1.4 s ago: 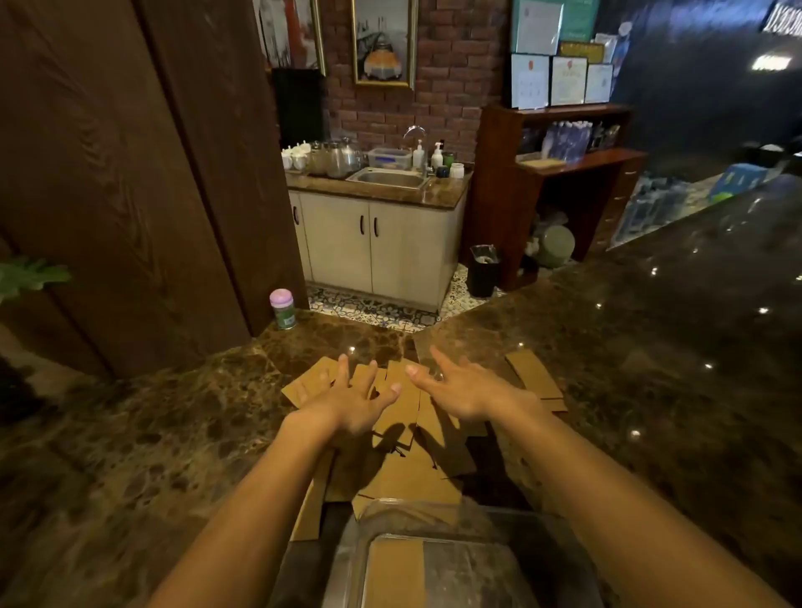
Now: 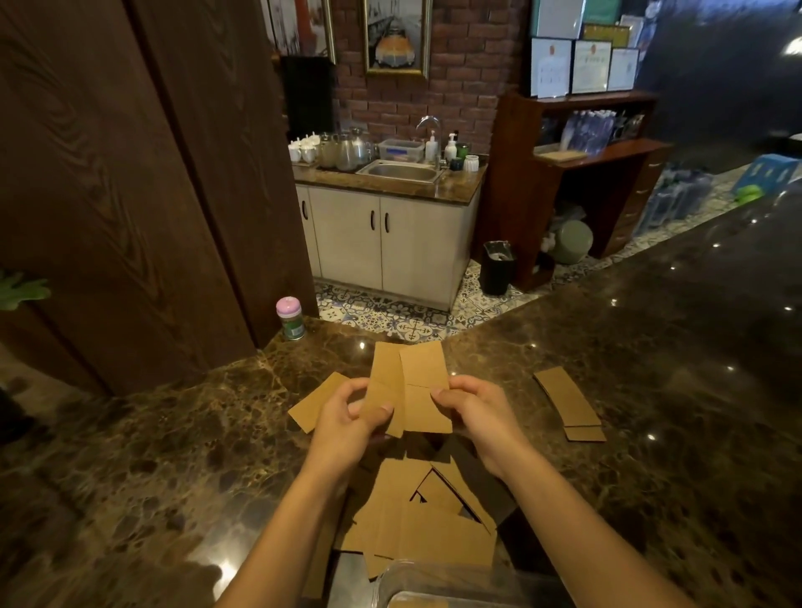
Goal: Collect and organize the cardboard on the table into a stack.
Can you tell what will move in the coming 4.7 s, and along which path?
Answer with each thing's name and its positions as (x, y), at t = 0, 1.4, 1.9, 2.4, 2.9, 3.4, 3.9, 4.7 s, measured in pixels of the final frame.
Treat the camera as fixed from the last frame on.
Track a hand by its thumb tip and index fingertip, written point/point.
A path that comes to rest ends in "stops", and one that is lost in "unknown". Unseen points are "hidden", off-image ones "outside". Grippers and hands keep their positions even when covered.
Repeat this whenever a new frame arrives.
stack of brown cardboard sleeves: (409, 386) (362, 368) (423, 380) (435, 336) (460, 325) (466, 324) (459, 325) (452, 338)
left hand: (387, 407)/(380, 386) (370, 377)/(366, 331) (367, 357)/(364, 323) (377, 297)/(429, 301) (430, 300)/(467, 297) (451, 307)/(455, 281) (434, 312)/(425, 284) (446, 326)/(429, 294)
right hand: (434, 395)/(428, 390) (405, 451)/(404, 437) (441, 371)/(445, 361) (465, 293)/(468, 278) (483, 280)/(501, 257) (479, 283)/(512, 271) (495, 301)/(495, 281) (505, 344)/(475, 339)

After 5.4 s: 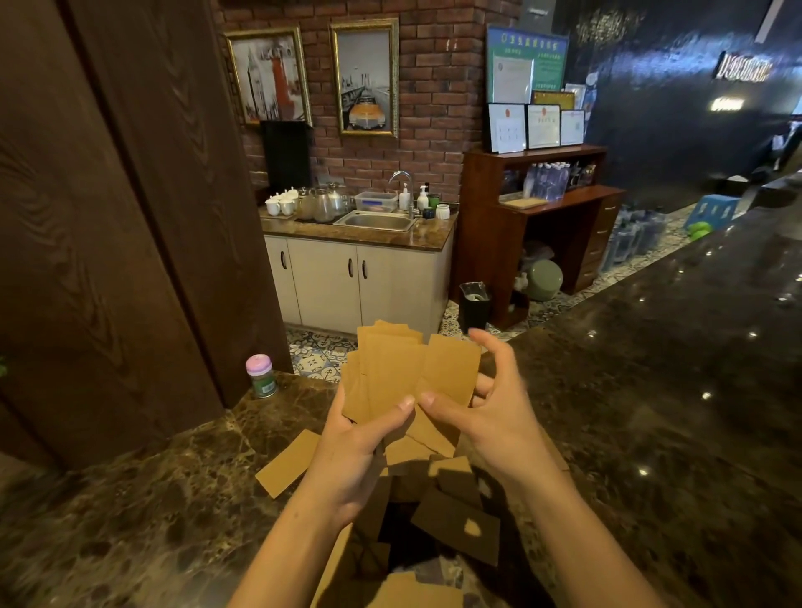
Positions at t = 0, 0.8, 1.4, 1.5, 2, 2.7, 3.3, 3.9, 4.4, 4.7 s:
left hand: (414, 408)/(391, 363) (401, 402)/(361, 354) (413, 402)/(394, 358) (410, 406)/(393, 362) (357, 365)/(401, 366) (383, 384)/(362, 351) (414, 390)/(392, 349) (413, 399)/(400, 362) (379, 373)/(387, 373) (381, 375)/(395, 357)
right hand: (421, 400)/(465, 336) (434, 389)/(434, 376) (411, 397)/(416, 367) (407, 404)/(414, 377) (426, 394)/(434, 366) (467, 376)/(454, 359) (430, 388)/(423, 372) (436, 390)/(432, 371) (453, 388)/(450, 369) (436, 395)/(434, 377)

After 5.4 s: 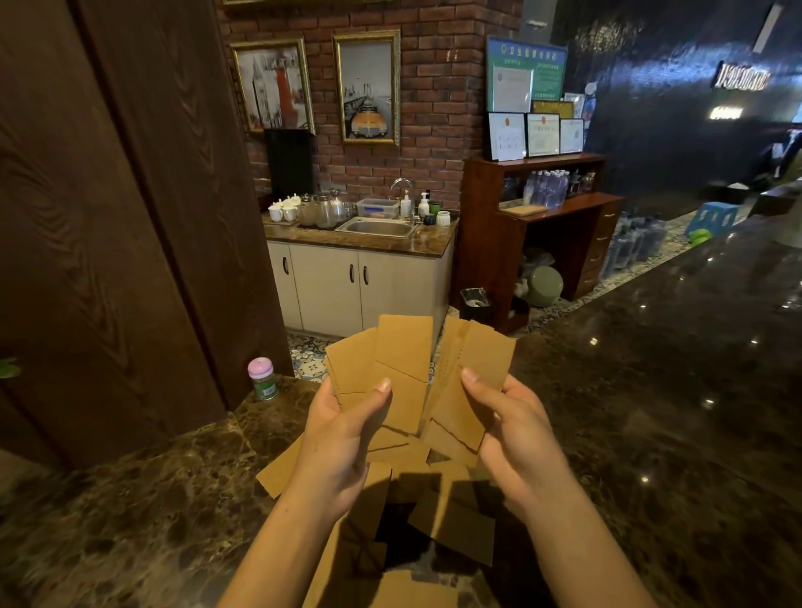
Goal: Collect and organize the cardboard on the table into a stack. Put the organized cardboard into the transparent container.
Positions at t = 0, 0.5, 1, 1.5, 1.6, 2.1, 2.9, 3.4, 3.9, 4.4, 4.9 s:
stack of brown cardboard sleeves: (411, 386) (416, 397) (400, 402) (417, 406) (418, 410) (427, 405) (429, 395) (425, 430) (415, 554) outside outside
left hand: (388, 388)/(378, 358) (373, 359)/(384, 336) (417, 361)/(397, 321) (434, 359)/(432, 328) (444, 369)/(438, 325) (453, 359)/(454, 332) (448, 352)/(455, 329) (433, 404)/(453, 365) (397, 488)/(428, 452) outside/(393, 565) outside
right hand: (466, 378)/(456, 358) (442, 390)/(426, 374) (396, 406)/(409, 358) (397, 487)/(416, 395) (399, 484)/(416, 383) (408, 469)/(433, 370) (420, 473)/(440, 382) (407, 542)/(440, 433) outside/(408, 566) outside outside

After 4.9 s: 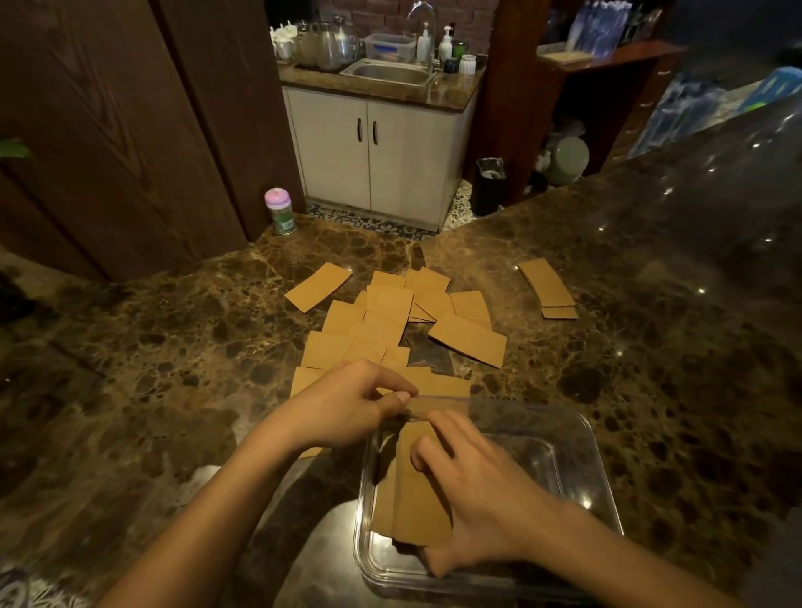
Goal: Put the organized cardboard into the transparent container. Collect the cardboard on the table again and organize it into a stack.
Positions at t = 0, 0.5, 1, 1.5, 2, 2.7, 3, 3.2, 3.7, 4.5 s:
stack of brown cardboard sleeves: (417, 486) (398, 494) (391, 487) (399, 482) (397, 483) (394, 480) (404, 454) stops
stack of brown cardboard sleeves: (386, 311) (386, 311) (386, 311) (386, 311) (386, 311) (386, 311) (386, 311) (386, 311) (386, 296) (389, 264)
left hand: (406, 392)/(420, 387) (412, 395)/(419, 393) (416, 389)/(420, 392) (416, 388)/(416, 397) (417, 387)/(415, 400) (419, 382)/(412, 400) (407, 332)/(407, 305) (372, 347)/(349, 295) (378, 321)/(355, 290) (373, 287)/(350, 240)
right hand: (409, 559)/(416, 465) (397, 555)/(392, 451) (379, 540)/(386, 445) (411, 534)/(402, 458) (391, 530)/(393, 448) (374, 521)/(390, 446) (409, 356)/(410, 322) (419, 329)/(435, 286) (385, 316)/(417, 309) (385, 297)/(388, 281)

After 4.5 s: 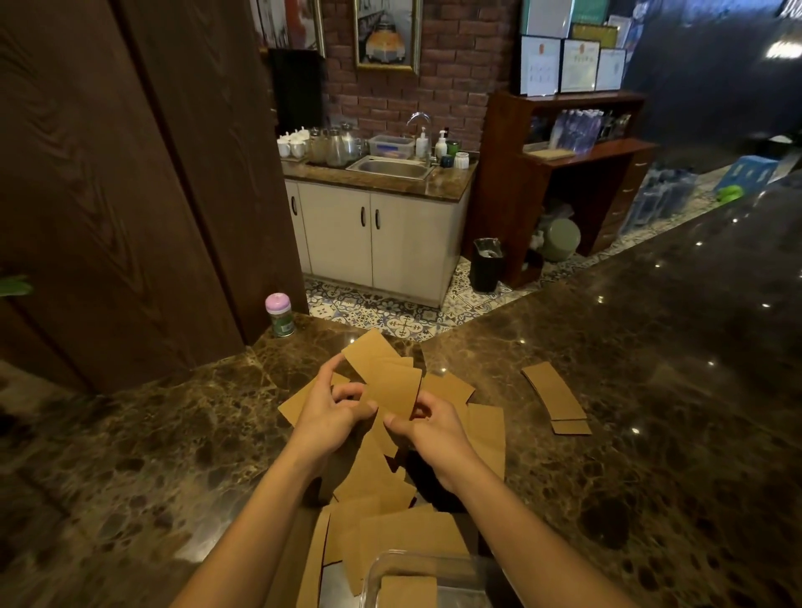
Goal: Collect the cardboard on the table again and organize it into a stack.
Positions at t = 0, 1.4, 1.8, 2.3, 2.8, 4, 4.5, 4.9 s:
stack of brown cardboard sleeves: (388, 386) (470, 285) (451, 302) (504, 312) (501, 303) (501, 320) (460, 334) (448, 355)
left hand: (371, 408)/(349, 357) (458, 299)/(444, 267) (440, 311)/(442, 312) (439, 344)/(447, 322) (468, 297)/(481, 284) (400, 264)/(436, 282) (440, 257)/(469, 284) (424, 244)/(458, 279)
right hand: (384, 419)/(388, 399) (493, 293)/(493, 269) (556, 274)/(545, 254) (534, 271)/(529, 254) (500, 270)/(494, 262) (506, 300)/(490, 279) (460, 332)/(454, 262) (409, 444)/(405, 315)

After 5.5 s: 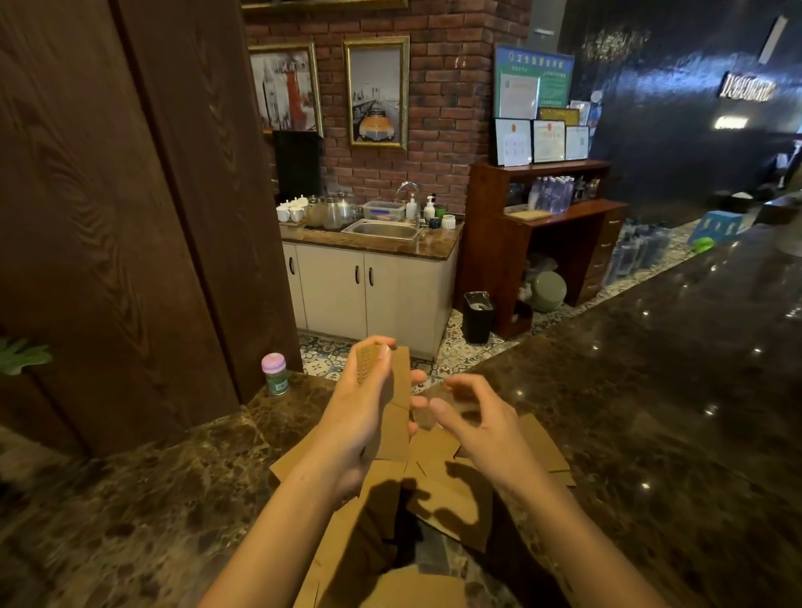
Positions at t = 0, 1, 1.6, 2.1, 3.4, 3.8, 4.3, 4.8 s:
stack of brown cardboard sleeves: (390, 404) (390, 410) (386, 414) (398, 413) (411, 382) (438, 368) (424, 378) (439, 373)
left hand: (387, 346)/(403, 343) (388, 357)/(403, 351) (383, 360)/(398, 354) (401, 361)/(408, 353) (442, 360)/(419, 320) (476, 355)/(439, 311) (431, 350)/(417, 300) (434, 331)/(443, 311)
right hand: (429, 401)/(441, 376) (441, 513)/(477, 457) (449, 481)/(475, 480) (476, 389)/(442, 395) (474, 325)/(478, 323) (487, 311)/(466, 339) (484, 319)/(490, 292) (440, 351)/(465, 320)

